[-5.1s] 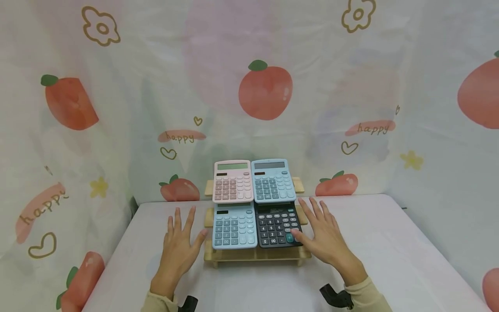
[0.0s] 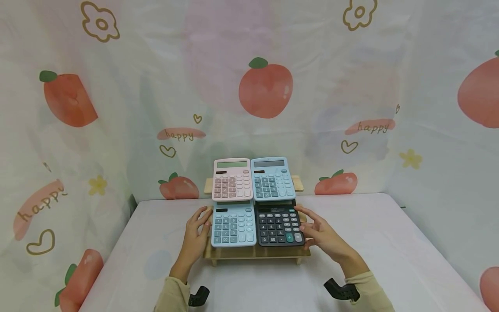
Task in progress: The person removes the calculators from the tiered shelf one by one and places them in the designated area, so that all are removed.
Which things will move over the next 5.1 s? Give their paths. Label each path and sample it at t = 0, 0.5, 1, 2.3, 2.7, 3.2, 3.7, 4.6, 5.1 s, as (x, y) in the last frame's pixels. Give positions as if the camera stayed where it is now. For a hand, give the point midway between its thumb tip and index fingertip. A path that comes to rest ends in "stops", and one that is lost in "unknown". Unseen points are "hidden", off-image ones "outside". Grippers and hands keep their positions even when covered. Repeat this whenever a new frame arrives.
black calculator: (279, 223) (283, 224) (285, 223) (306, 221) (313, 220) (324, 215) (329, 211) (325, 213) (323, 216)
right hand: (304, 216) (307, 216) (311, 216) (331, 214) (339, 213) (349, 209) (356, 206) (352, 212) (350, 215)

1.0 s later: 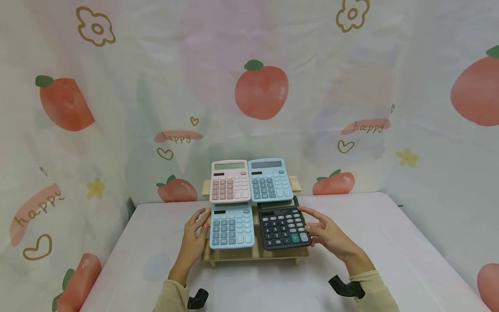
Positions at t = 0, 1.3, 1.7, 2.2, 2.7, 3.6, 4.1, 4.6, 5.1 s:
black calculator: (283, 224) (303, 221) (310, 220) (322, 214) (327, 211) (323, 213) (321, 216) stops
right hand: (309, 216) (328, 214) (336, 213) (346, 209) (353, 206) (350, 211) (348, 215) stops

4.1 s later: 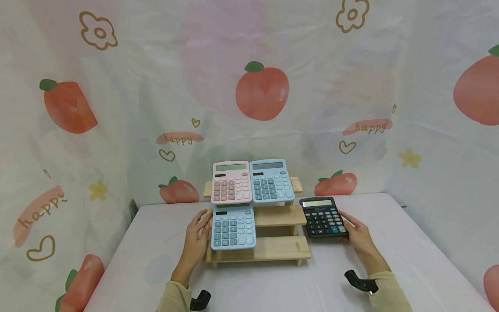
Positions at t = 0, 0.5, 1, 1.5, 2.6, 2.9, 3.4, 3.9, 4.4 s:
right hand: (350, 215) (348, 218) (352, 216) (348, 216) (343, 207) (338, 204) (324, 204) (308, 208) (287, 220)

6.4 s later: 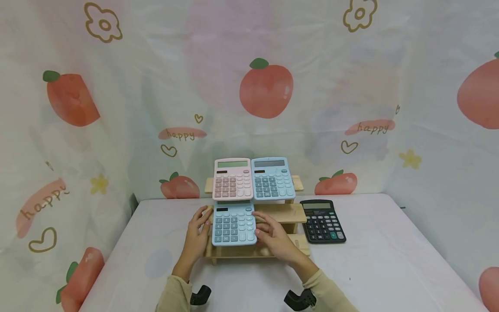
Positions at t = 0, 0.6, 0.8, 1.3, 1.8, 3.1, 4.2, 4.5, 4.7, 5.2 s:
light blue calculator: (234, 223) (235, 223) (238, 226) (245, 229) (250, 232) (269, 235) (302, 233) (313, 231) (319, 228) (332, 221)
right hand: (262, 220) (263, 221) (266, 223) (273, 228) (278, 232) (299, 234) (331, 233) (341, 231) (348, 230) (362, 223)

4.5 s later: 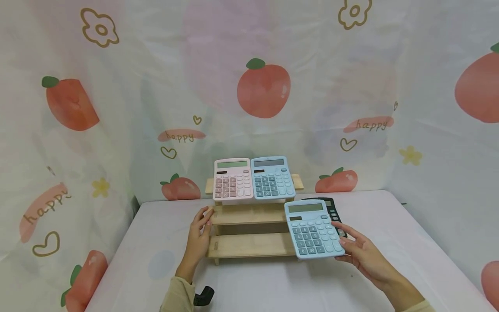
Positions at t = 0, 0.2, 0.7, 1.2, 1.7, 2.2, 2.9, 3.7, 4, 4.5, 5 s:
light blue calculator: (313, 229) (320, 226) (333, 218) (340, 215) (349, 213) (356, 212) (361, 213) stops
right hand: (342, 229) (349, 228) (362, 221) (369, 216) (377, 213) (381, 212) (389, 213) (389, 215) (391, 216) (391, 215) (389, 213)

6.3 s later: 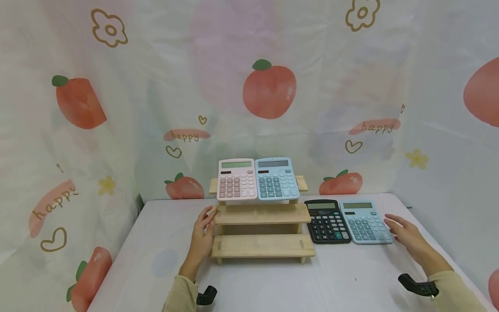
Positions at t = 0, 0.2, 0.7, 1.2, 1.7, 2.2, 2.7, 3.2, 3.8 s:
right hand: (393, 214) (394, 212) (388, 207) (369, 201) (352, 198) (338, 193) (323, 190) (312, 187) (305, 184)

